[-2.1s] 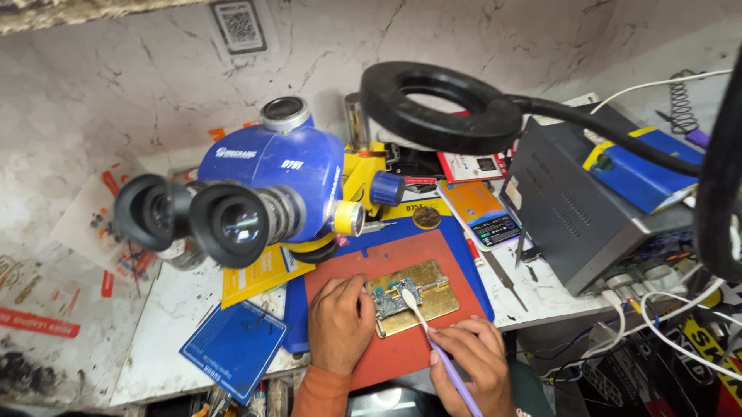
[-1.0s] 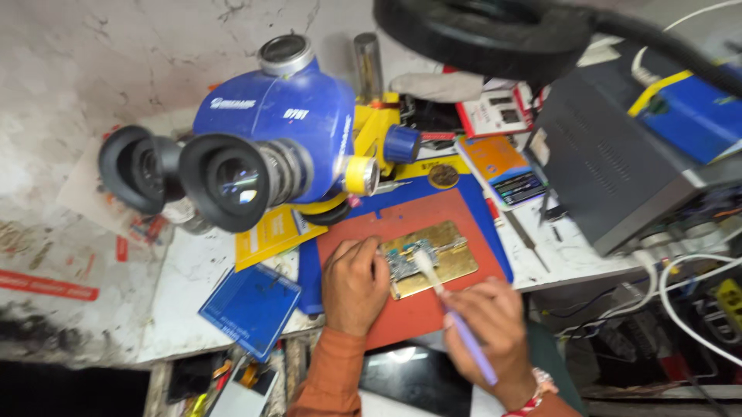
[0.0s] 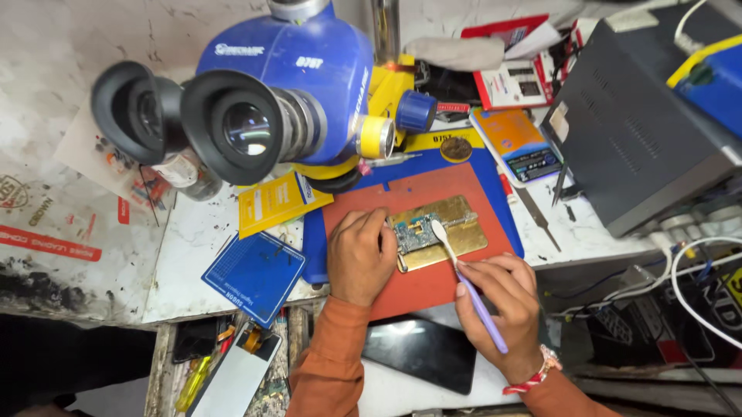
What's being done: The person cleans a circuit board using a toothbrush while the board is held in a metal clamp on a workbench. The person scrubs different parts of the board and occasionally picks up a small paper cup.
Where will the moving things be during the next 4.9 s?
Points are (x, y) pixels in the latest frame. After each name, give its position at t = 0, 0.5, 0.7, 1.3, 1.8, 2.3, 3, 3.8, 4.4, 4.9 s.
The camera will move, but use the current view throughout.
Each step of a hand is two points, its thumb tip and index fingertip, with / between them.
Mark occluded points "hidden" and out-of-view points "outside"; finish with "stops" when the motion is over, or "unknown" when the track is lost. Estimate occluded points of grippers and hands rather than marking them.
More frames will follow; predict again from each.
left hand: (383, 226)/(387, 214) (384, 227)/(386, 214) (383, 225)/(385, 212) (383, 230)/(384, 217) (383, 231)/(386, 217) (382, 231)/(386, 218) (382, 230)/(385, 216) (366, 215)/(343, 173) (393, 231)/(393, 205) (384, 231)/(391, 213)
right hand: (461, 286)/(462, 265) (459, 287)/(461, 265) (457, 284)/(458, 262) (456, 285)/(456, 264) (453, 285)/(451, 266) (454, 287)/(452, 269) (456, 295)/(452, 272) (459, 293)/(456, 278) (451, 298)/(451, 277) (457, 300)/(457, 274)

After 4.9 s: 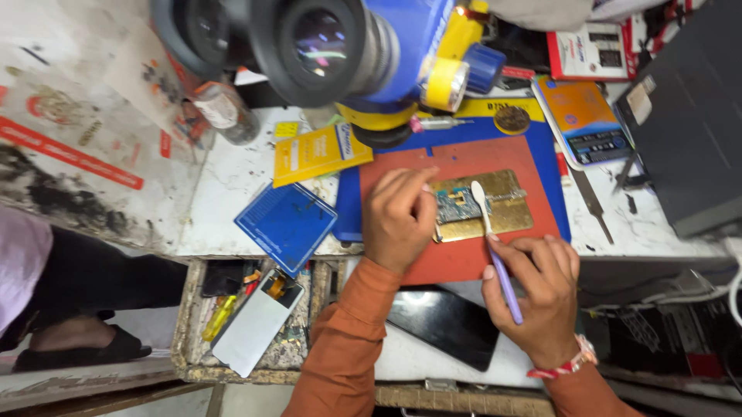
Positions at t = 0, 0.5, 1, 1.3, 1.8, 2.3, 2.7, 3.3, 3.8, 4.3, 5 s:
purple and white toothbrush: (495, 254) (496, 261) (496, 273) (481, 252) (482, 252) (483, 251) (486, 262) (483, 257) (485, 251) stops
left hand: (423, 188)/(432, 169) (417, 187)/(430, 175) (419, 190)/(432, 180) (420, 190)/(433, 182) (421, 193)/(433, 184) (420, 191)/(431, 182) (417, 186)/(426, 174) (423, 187)/(430, 173) outside (150, 74)/(146, 71) (144, 74)/(136, 65)
right hand: (491, 271)/(495, 243) (499, 269)/(493, 246) (497, 272)/(490, 253) (480, 263)/(480, 244) (480, 263)/(481, 240) (477, 264)/(479, 238) (488, 270)/(484, 248) (485, 266)/(481, 241) (483, 263)/(483, 237) (481, 266)/(482, 237) (488, 267)/(487, 238)

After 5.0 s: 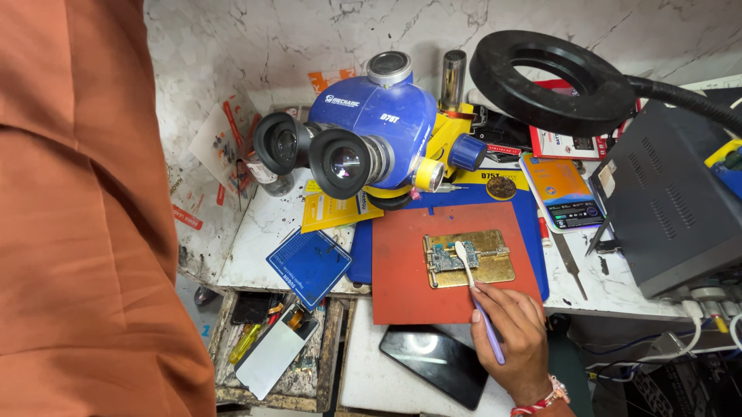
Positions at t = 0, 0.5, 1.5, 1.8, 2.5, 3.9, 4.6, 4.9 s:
small paper cup of tea: hidden hidden hidden (273, 289) (363, 267) (390, 228) stops
left hand: (233, 152)/(228, 145) (228, 170)/(222, 156) (251, 282)/(248, 232) (277, 305)/(273, 243) (373, 283)/(354, 233) (402, 237)/(368, 198) (434, 294)/(417, 261) (435, 293)/(421, 264)
right hand: (477, 313)/(476, 289) (475, 314)/(474, 291) (474, 321)/(471, 299) (475, 318)/(472, 298) (474, 320)/(469, 299) (469, 320)/(469, 297) (478, 321)/(477, 302) (470, 325)/(471, 307)

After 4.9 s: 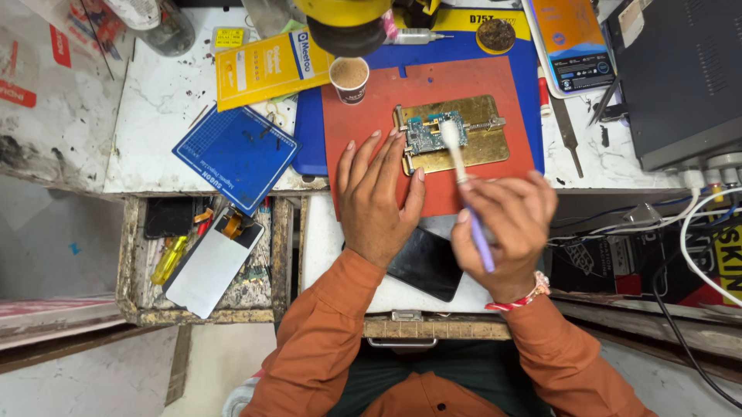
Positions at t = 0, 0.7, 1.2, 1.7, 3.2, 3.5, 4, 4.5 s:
purple and white toothbrush: (466, 196) (454, 202) (455, 203) (448, 209) (436, 191) (450, 210) (447, 203) (434, 189)
right hand: (463, 209)/(466, 187) (453, 218)/(452, 195) (453, 219)/(453, 192) (442, 220)/(442, 192) (422, 207)/(429, 174) (446, 212)/(439, 186) (435, 207)/(436, 177) (419, 209)/(429, 175)

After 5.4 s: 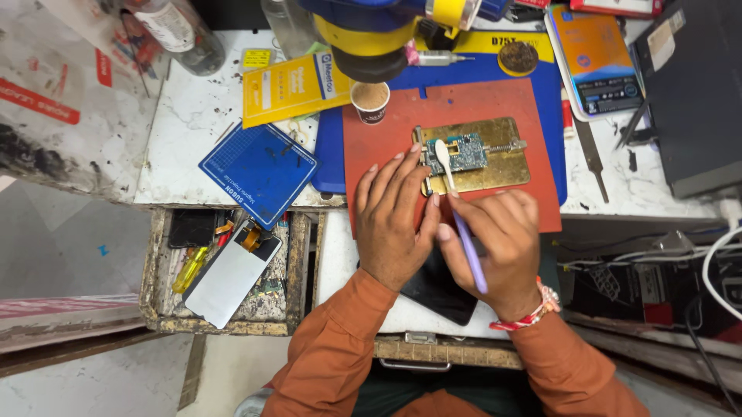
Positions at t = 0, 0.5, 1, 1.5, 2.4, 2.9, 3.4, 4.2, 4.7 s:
purple and white toothbrush: (458, 215) (461, 217) (462, 218) (475, 218) (463, 221) (465, 223) (466, 234) (466, 220) (464, 226)
left hand: (432, 196)/(425, 167) (433, 198)/(426, 168) (433, 198)/(424, 166) (437, 198)/(422, 160) (405, 168)/(416, 148) (409, 172)/(418, 146) (415, 179)/(423, 140) (419, 175)/(433, 140) (409, 175)/(426, 139)
right hand: (442, 226)/(453, 201) (446, 226)/(456, 200) (450, 226)/(456, 199) (459, 225)/(466, 205) (443, 259)/(457, 201) (449, 248)/(455, 202) (447, 252)/(453, 213) (447, 260)/(458, 202) (443, 261)/(454, 205)

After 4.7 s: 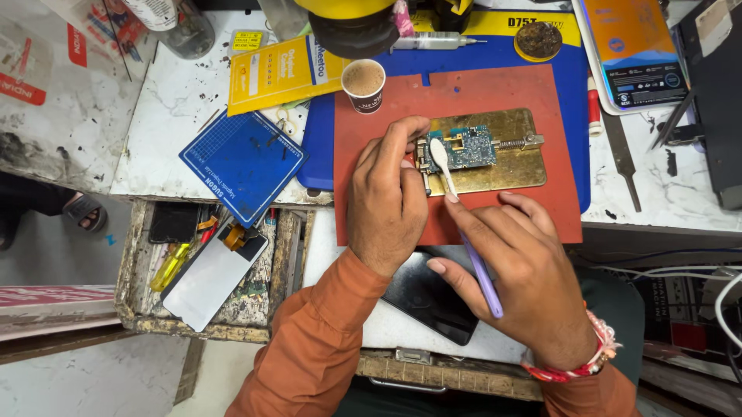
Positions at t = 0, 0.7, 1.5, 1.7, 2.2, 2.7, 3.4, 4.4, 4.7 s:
purple and white toothbrush: (463, 228) (470, 233) (465, 227) (475, 240) (471, 240) (475, 236) (476, 238) (476, 239) (477, 231)
right hand: (438, 268)/(452, 203) (471, 243)/(469, 222) (447, 254)/(462, 218) (457, 251)/(465, 220) (447, 265)/(460, 221) (449, 261)/(467, 219) (451, 263)/(467, 217) (449, 265)/(466, 216) (448, 260)/(466, 207)

